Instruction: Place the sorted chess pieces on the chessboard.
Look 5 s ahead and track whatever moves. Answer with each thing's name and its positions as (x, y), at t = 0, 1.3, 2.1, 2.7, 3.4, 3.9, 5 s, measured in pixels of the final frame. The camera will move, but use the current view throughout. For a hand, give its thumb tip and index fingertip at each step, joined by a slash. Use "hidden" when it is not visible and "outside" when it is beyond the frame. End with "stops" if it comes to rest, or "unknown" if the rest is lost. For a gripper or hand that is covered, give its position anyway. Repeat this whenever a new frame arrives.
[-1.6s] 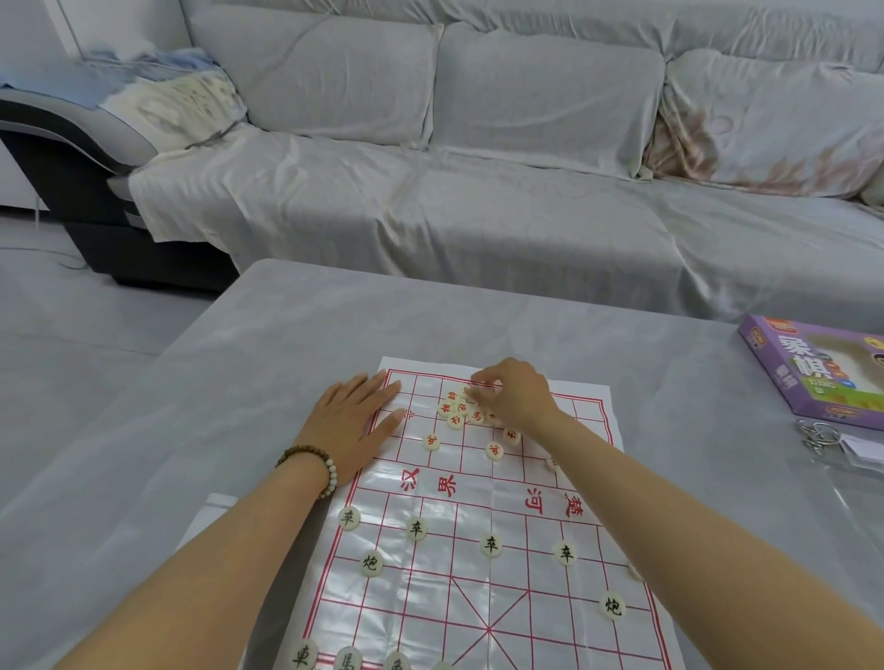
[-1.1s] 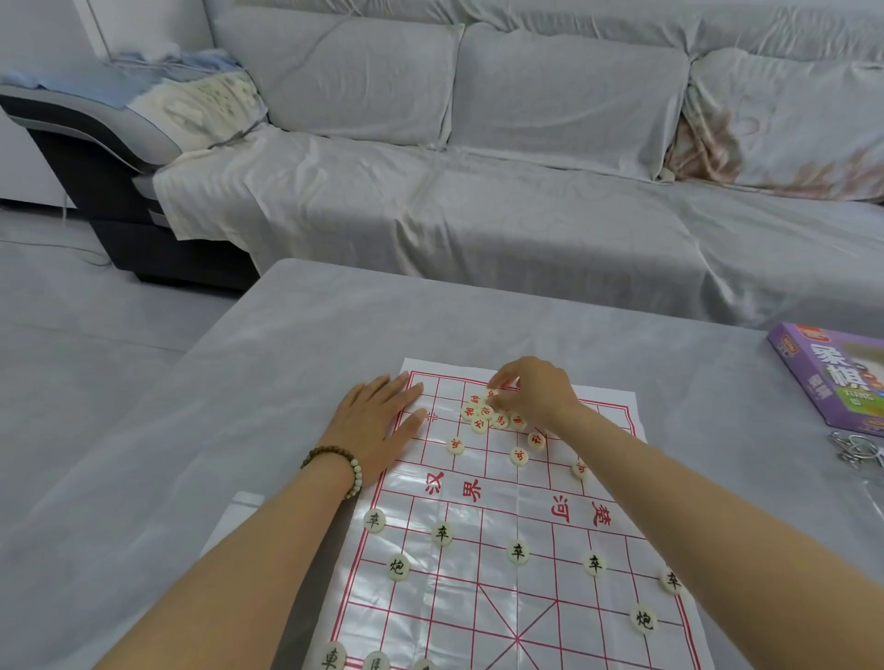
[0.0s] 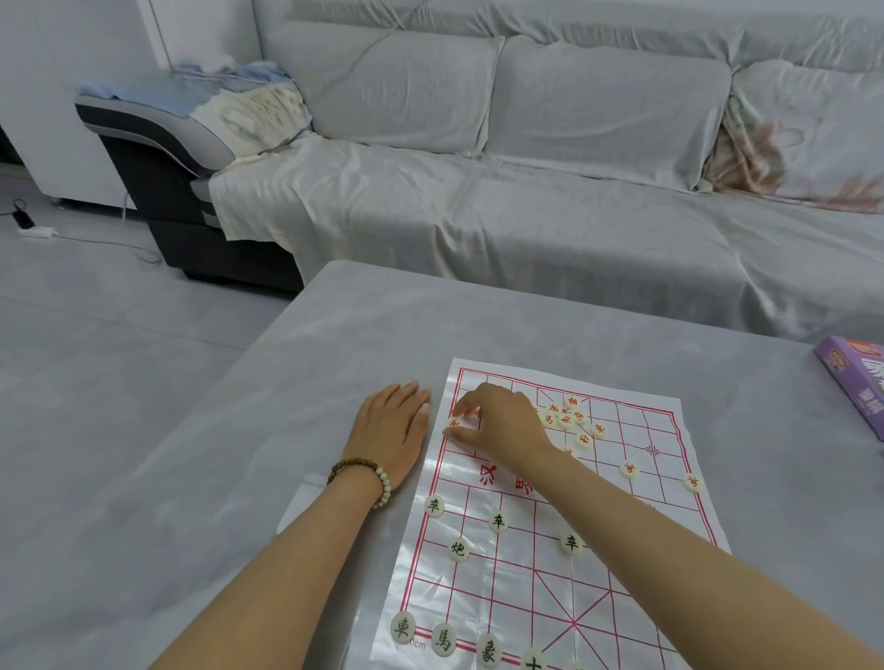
round red cannon chess piece: hidden hidden hidden (539, 412) (656, 444) (658, 451) hidden
left hand: (420, 403)/(425, 381) (471, 398)/(471, 371) (543, 426)/(544, 409) (514, 410)/(516, 393) (597, 435)/(599, 417) (582, 430)/(585, 411) (535, 408)/(529, 383)
right hand: (442, 424)/(451, 411) (591, 388)/(590, 380) (562, 420)/(562, 405) (524, 401)/(528, 393) (648, 450)/(646, 428) (646, 452)/(647, 438) (561, 413)/(571, 408)

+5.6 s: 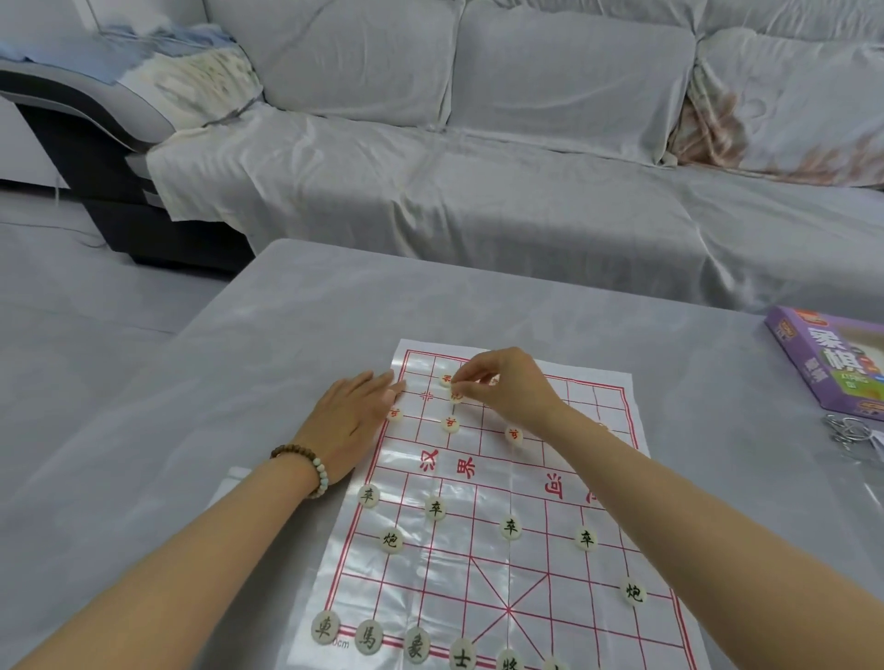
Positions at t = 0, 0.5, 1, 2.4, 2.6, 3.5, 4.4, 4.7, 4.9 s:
round red cannon chess piece: (457, 392) (425, 398) (424, 395) hidden hidden hidden hidden hidden hidden
round red general chess piece: hidden hidden hidden hidden hidden (479, 373) (514, 369) stops
left hand: (387, 390)/(403, 373) (378, 385)/(401, 371) (382, 384)/(401, 373) (468, 369)/(471, 356) (470, 357)/(464, 347) (440, 342)/(445, 347) (492, 352)/(484, 358) stops
right hand: (453, 383)/(449, 380) (418, 396)/(431, 379) (413, 396)/(425, 379) (528, 376)/(527, 365) (502, 372)/(500, 360) (471, 372)/(475, 365) (511, 368)/(507, 354) (509, 367)/(511, 359) (508, 366)/(513, 358)

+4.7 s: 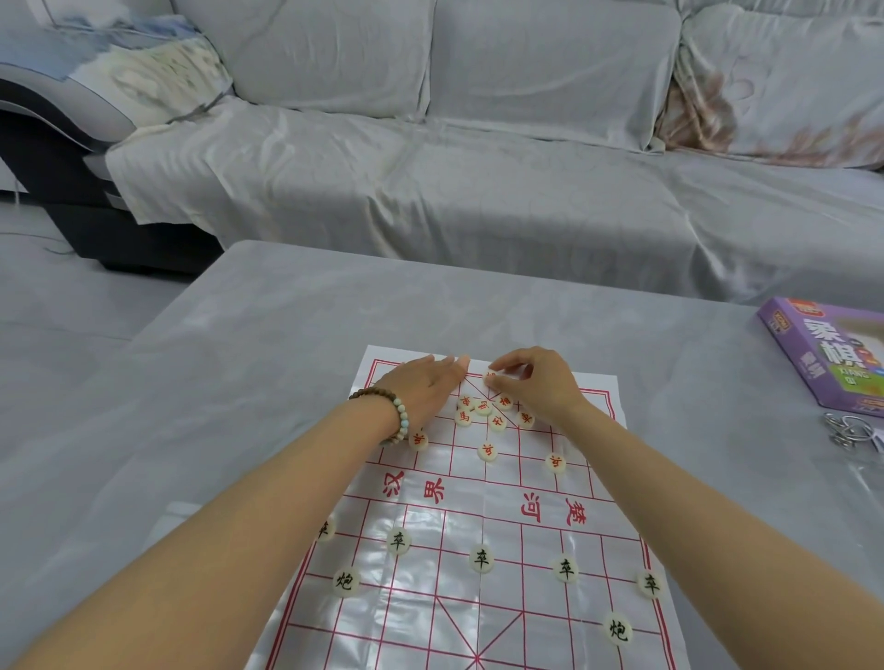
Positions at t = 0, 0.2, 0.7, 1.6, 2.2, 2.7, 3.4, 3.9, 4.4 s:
round red elephant chess piece: hidden hidden hidden (504, 402) (504, 402) (505, 401) (557, 389) (553, 386) (548, 386)
left hand: (464, 361)/(460, 360) (461, 359)/(461, 366) (466, 408)/(475, 394) (478, 361)/(481, 349) (483, 373)/(491, 364) (482, 375)/(485, 358) (530, 388)/(524, 366) (518, 387)/(510, 364) (478, 387)/(462, 362)
right hand: (485, 373)/(488, 365) (484, 373)/(490, 364) (510, 401)/(513, 388) (517, 364)/(525, 364) (512, 377)/(515, 370) (496, 402)/(500, 385) (543, 390)/(555, 375) (547, 386)/(550, 377) (544, 385)/(541, 367)

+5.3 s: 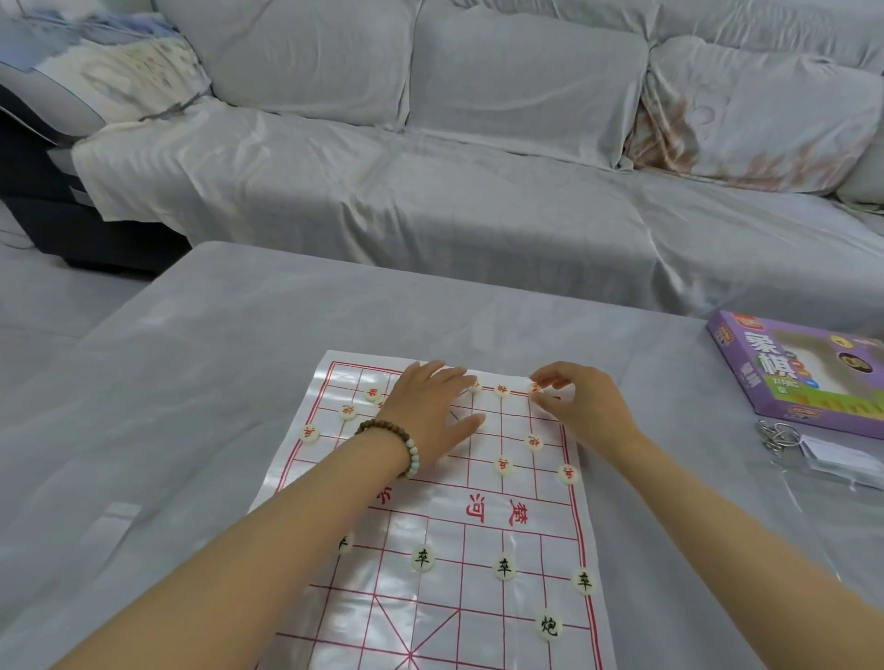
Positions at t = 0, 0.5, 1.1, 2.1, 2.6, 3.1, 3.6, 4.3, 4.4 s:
round red chariot chess piece: hidden hidden (479, 420) (563, 404) (560, 402) stops
round red advisor chess piece: hidden hidden hidden (384, 407) (384, 407) (384, 407) (384, 407) (389, 398) (411, 369)
left hand: (484, 408)/(476, 366) (504, 397)/(491, 365) (429, 396)/(426, 367) (524, 416)/(524, 403) (519, 416)/(521, 405) (389, 399)/(389, 372) (318, 381)/(332, 367) stops
right hand: (532, 391)/(530, 379) (524, 396)/(531, 386) (466, 423)/(470, 404) (557, 406)/(558, 393) (556, 397)/(558, 387) (482, 390)/(488, 368) (425, 409)/(428, 394) (380, 394)/(387, 383) (402, 364)/(411, 359)

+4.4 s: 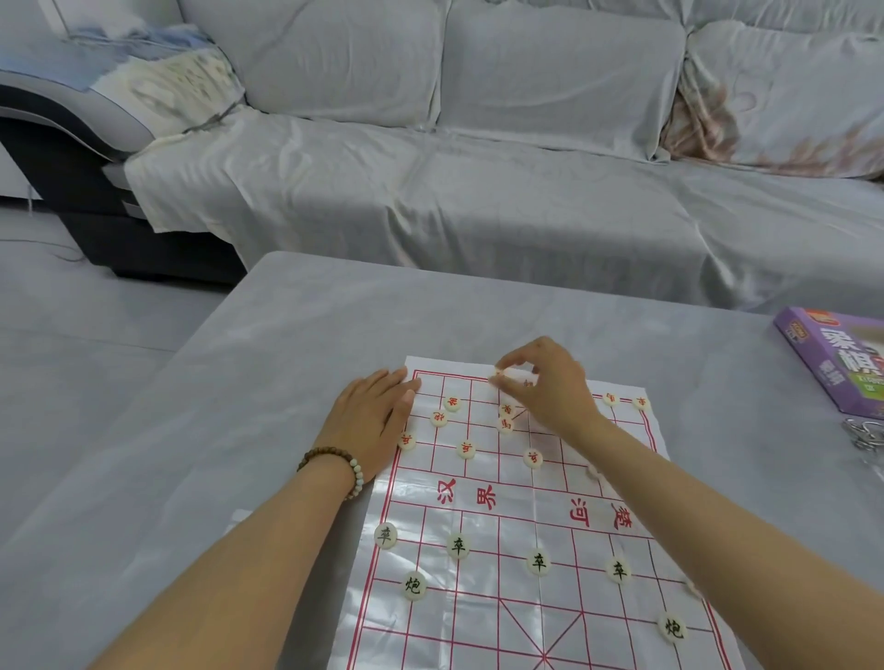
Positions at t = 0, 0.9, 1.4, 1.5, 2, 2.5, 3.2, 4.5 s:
round red elephant chess piece: (453, 403) (453, 403) (453, 403) (453, 403) (453, 403) (467, 381) stops
round red horse chess piece: (506, 424) (506, 424) (506, 424) (506, 424) (506, 424) (506, 424) (506, 424) (443, 373)
right hand: (489, 370)/(494, 364) (498, 374)/(506, 366) (496, 405)/(495, 388) (498, 420)/(494, 400) (453, 397)/(450, 375) (464, 379)/(456, 359) (489, 364)/(492, 359) (437, 379)/(435, 360)

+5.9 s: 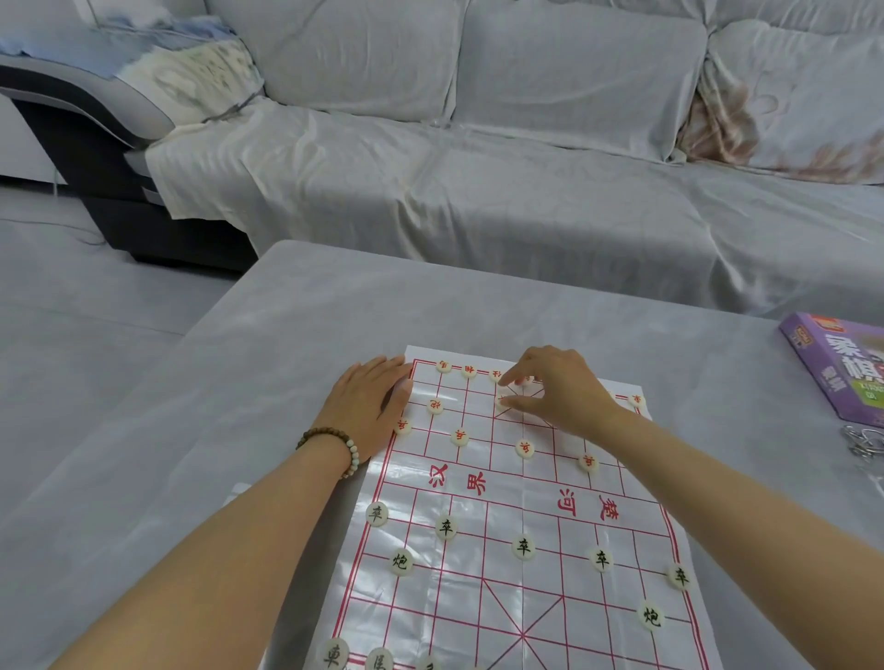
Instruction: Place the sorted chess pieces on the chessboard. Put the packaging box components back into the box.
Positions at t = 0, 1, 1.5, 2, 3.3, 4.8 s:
round red chariot chess piece: (504, 394) (416, 362) (416, 363) (404, 357) stops
left hand: (411, 380)/(409, 359) (391, 367)/(394, 350) (391, 369)/(393, 351) (407, 383)/(407, 359) (446, 473)/(441, 463) outside
right hand: (497, 395)/(496, 377) (408, 347)/(423, 343) (410, 350)/(423, 344) (538, 415)/(528, 402) (506, 486)/(497, 450) outside

